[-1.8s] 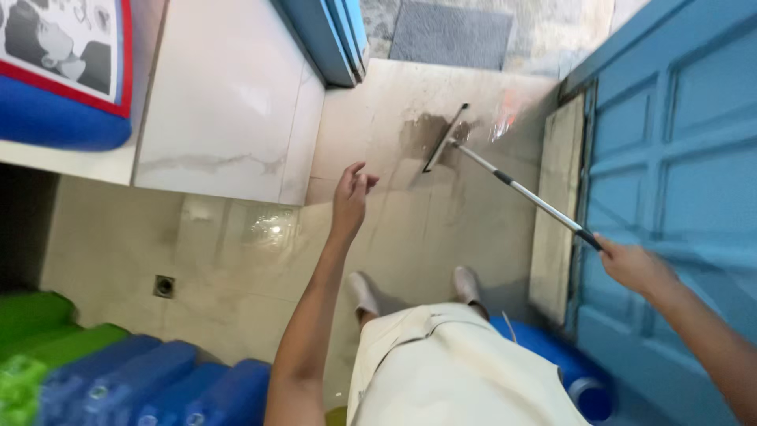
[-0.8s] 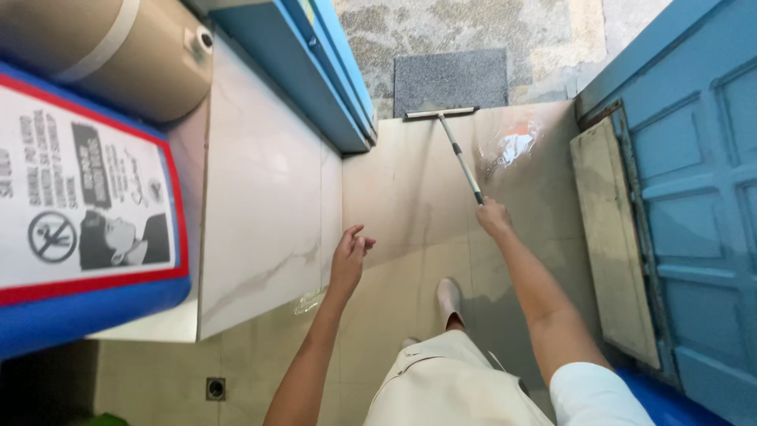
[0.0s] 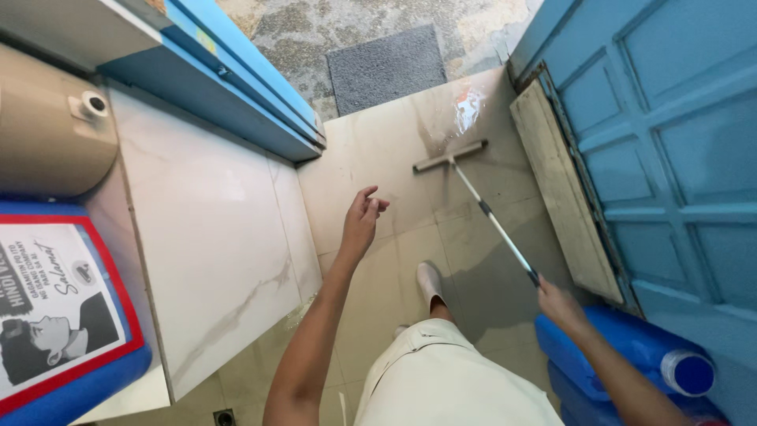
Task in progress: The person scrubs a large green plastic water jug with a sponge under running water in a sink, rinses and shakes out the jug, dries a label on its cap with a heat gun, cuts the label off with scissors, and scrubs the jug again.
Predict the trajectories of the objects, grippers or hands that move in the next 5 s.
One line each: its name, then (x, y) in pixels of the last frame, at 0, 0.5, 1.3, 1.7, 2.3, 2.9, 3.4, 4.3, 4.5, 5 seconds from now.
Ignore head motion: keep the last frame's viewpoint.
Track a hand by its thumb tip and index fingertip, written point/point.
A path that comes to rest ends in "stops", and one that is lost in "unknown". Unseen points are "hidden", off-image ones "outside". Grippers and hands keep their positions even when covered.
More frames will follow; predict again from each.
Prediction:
long-handled floor squeegee: (484, 207) (434, 114) (309, 197) (309, 197) hidden hidden hidden hidden hidden hidden
left hand: (375, 202)/(377, 189) (311, 228)/(310, 216) (250, 385)/(244, 370) outside outside outside outside outside outside outside
right hand: (535, 283)/(536, 268) (487, 138)/(484, 138) (138, 101)/(165, 98) (166, 396)/(178, 387) outside outside outside outside outside outside

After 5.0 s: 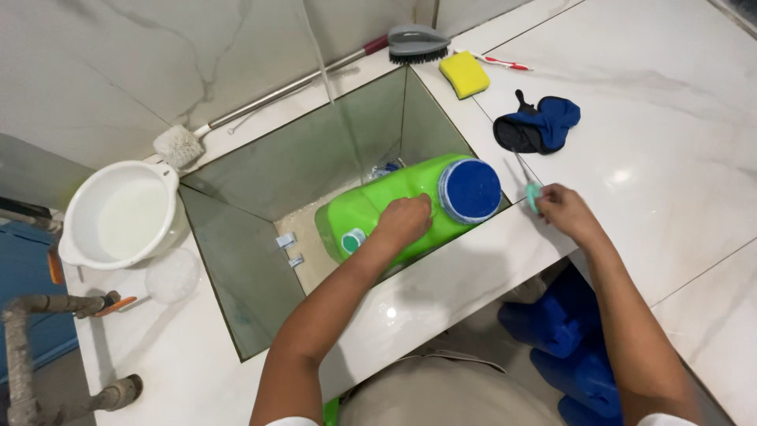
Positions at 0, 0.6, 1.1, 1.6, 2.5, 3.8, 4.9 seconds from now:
large green plastic water jug: (402, 213) (403, 220) (404, 212) (356, 212) (321, 207) stops
large blue jug cap: (471, 189) (471, 193) (476, 192) (388, 160) (258, 151) (268, 136) (228, 178)
teal-handled scissors: (531, 188) (485, 189) (477, 153) (393, 104) (325, 126) (323, 130) (361, 160)
plastic seal band of the large cap: (447, 199) (443, 203) (445, 209) (391, 196) (294, 166) (297, 156) (261, 192)
left hand: (427, 220)/(420, 210) (426, 224)/(417, 215) (427, 227)/(416, 218) (366, 213)/(344, 208) (296, 191)/(282, 201) (304, 178)/(291, 189) (298, 160)/(299, 162)
right hand: (535, 204)/(535, 200) (482, 172)/(479, 204) (471, 163)/(473, 144) (404, 117)/(408, 101) (352, 130)/(353, 116) (334, 140)/(327, 127) (363, 156)/(376, 177)

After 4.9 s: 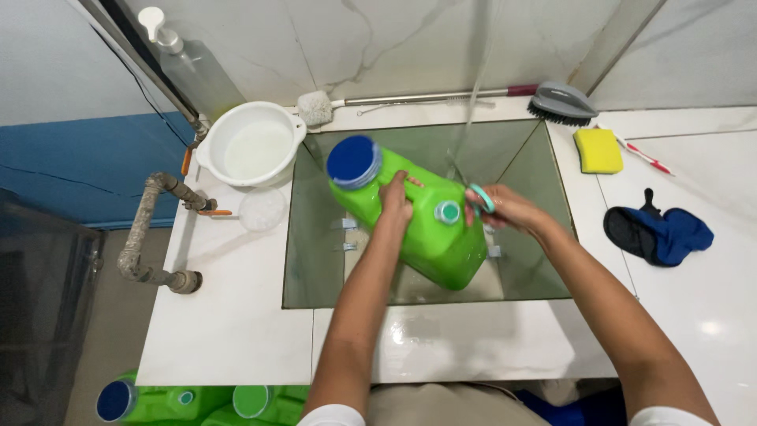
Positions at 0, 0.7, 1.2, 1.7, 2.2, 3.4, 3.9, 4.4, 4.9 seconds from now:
large green plastic water jug: (414, 215) (410, 209) (420, 210) (428, 214) (417, 215) (466, 230) (452, 230) (467, 252) (485, 266)
large blue jug cap: (352, 160) (353, 160) (378, 150) (386, 149) (359, 162) (525, 208) (497, 192) (460, 144) (446, 147)
teal-handled scissors: (475, 195) (488, 229) (469, 223) (484, 205) (544, 196) (617, 220) stops
plastic seal band of the large cap: (361, 180) (361, 183) (384, 173) (392, 172) (366, 184) hidden (508, 222) (459, 163) (439, 134)
left hand: (405, 167)/(405, 169) (410, 167)/(414, 172) (429, 172)/(433, 174) (439, 177)/(437, 174) (409, 178)/(414, 179) (466, 209)/(462, 200) (440, 209)/(443, 198) (470, 260)/(471, 235) (444, 117)/(452, 125)
right hand: (472, 190)/(472, 213) (487, 212)/(479, 237) (479, 230)/(480, 216) (483, 216)/(488, 204) (534, 205)/(552, 211) (501, 229)/(492, 197) (494, 220)/(479, 171) (484, 140)/(481, 117) (450, 138)/(445, 116)

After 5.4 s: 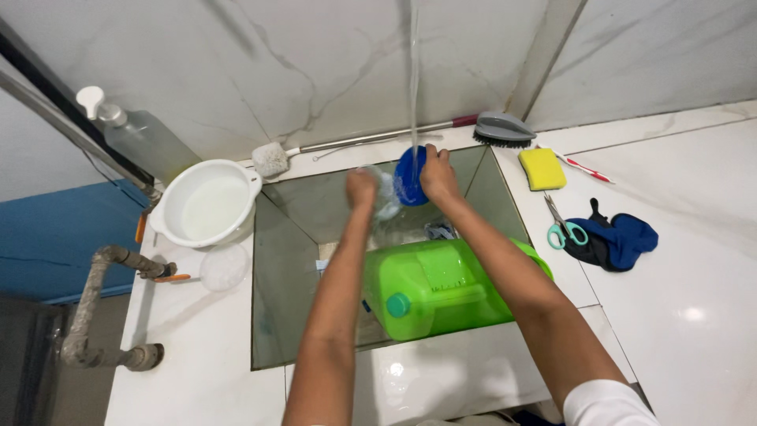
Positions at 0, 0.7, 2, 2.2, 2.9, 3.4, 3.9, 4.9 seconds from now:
large blue jug cap: (410, 176) (429, 178) (315, 275) (308, 271) (331, 222) (428, 201) (583, 191) (597, 196)
yellow sponge: (542, 168) (530, 153) (209, 199) (200, 219) (316, 233) (428, 212) (578, 198) (621, 201)
white plastic basin: (207, 204) (207, 204) (207, 204) (207, 204) (207, 204) (217, 203) (397, 177) (545, 156)
left hand: (362, 164)/(366, 174) (414, 150)/(407, 147) (297, 259)/(296, 246) (291, 252)/(295, 242) (302, 206)/(329, 209) (252, 204)/(259, 191) (408, 200)/(412, 193) (466, 293)/(450, 262)
right hand: (430, 161)/(429, 142) (519, 166)/(529, 146) (225, 220)/(211, 203) (212, 225)/(197, 213) (332, 251)/(331, 221) (430, 228)/(432, 200) (558, 213)/(567, 189) (621, 185)/(616, 187)

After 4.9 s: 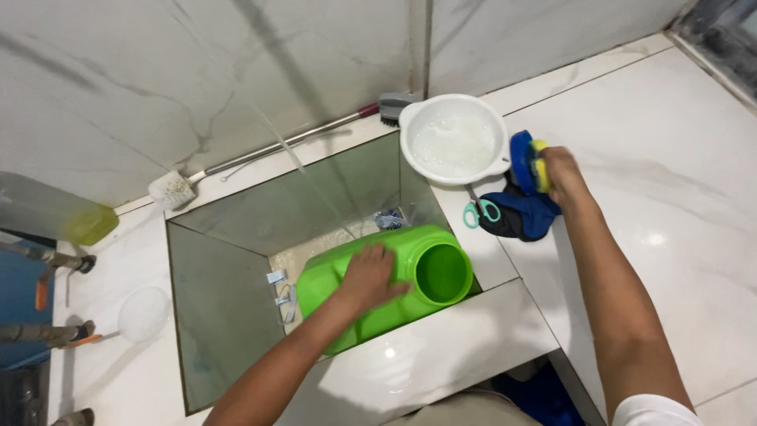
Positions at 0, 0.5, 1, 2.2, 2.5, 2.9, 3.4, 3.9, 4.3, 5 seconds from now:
large green plastic water jug: (381, 285) (343, 248) (334, 258) (301, 263) (309, 263) (314, 259) (301, 269) (305, 264) (307, 257) (333, 233)
yellow sponge: (541, 166) (442, 143) hidden (344, 242) (282, 184) (361, 224) (295, 177) (326, 185) (292, 238) (346, 151)
left hand: (406, 288)/(387, 259) (344, 240)/(323, 239) (345, 247)/(322, 243) (247, 262)/(243, 274) (263, 256)/(257, 266) (270, 237)/(260, 231) (275, 238)/(257, 226) (295, 244)/(281, 228) (273, 222)/(260, 219) (325, 223)/(304, 218)
right hand: (544, 147)/(541, 148) (443, 151)/(444, 135) (337, 201)/(340, 196) (341, 245)/(334, 236) (290, 195)/(288, 180) (345, 226)/(343, 229) (270, 190)/(278, 193) (335, 180)/(329, 182) (298, 251)/(288, 236) (342, 164)/(352, 150)

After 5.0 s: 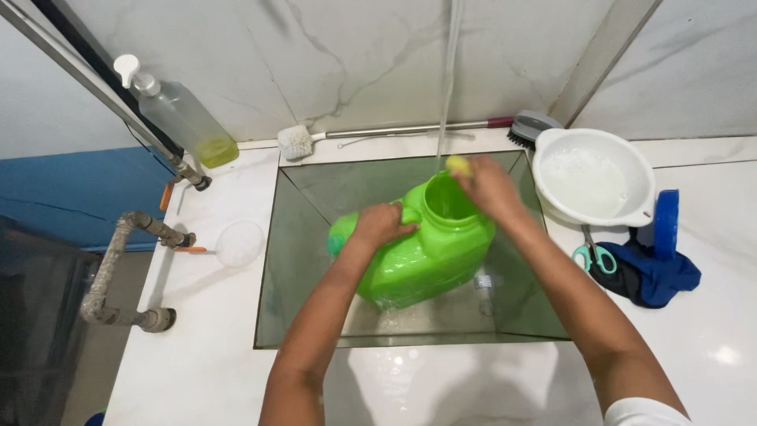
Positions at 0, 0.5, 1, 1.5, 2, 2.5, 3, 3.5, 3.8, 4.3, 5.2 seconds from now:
large green plastic water jug: (416, 239) (419, 238) (424, 241) (415, 242) (426, 290) (420, 269) (427, 278) (388, 271) (342, 263) (317, 254) (396, 242)
yellow sponge: (458, 166) hidden hidden hidden hidden hidden hidden (567, 165) (579, 192) stops
left hand: (415, 228)/(394, 216) (425, 235)/(415, 221) (415, 222)/(413, 218) (403, 234)/(400, 220) (425, 297)/(426, 296) (431, 343)/(428, 346) (422, 315)/(424, 320) (363, 288)/(352, 276) (302, 286)/(297, 278) (256, 264)/(243, 264) (379, 236)/(365, 224)
right hand: (453, 178)/(465, 166) (409, 151)/(414, 166) (413, 184)/(422, 189) (424, 196)/(424, 227) (457, 255)/(444, 263) (401, 225)/(382, 225) (451, 274)/(433, 277) (603, 155)/(588, 155) (507, 137)/(513, 143) (392, 138)/(403, 150) (434, 152)/(430, 161)

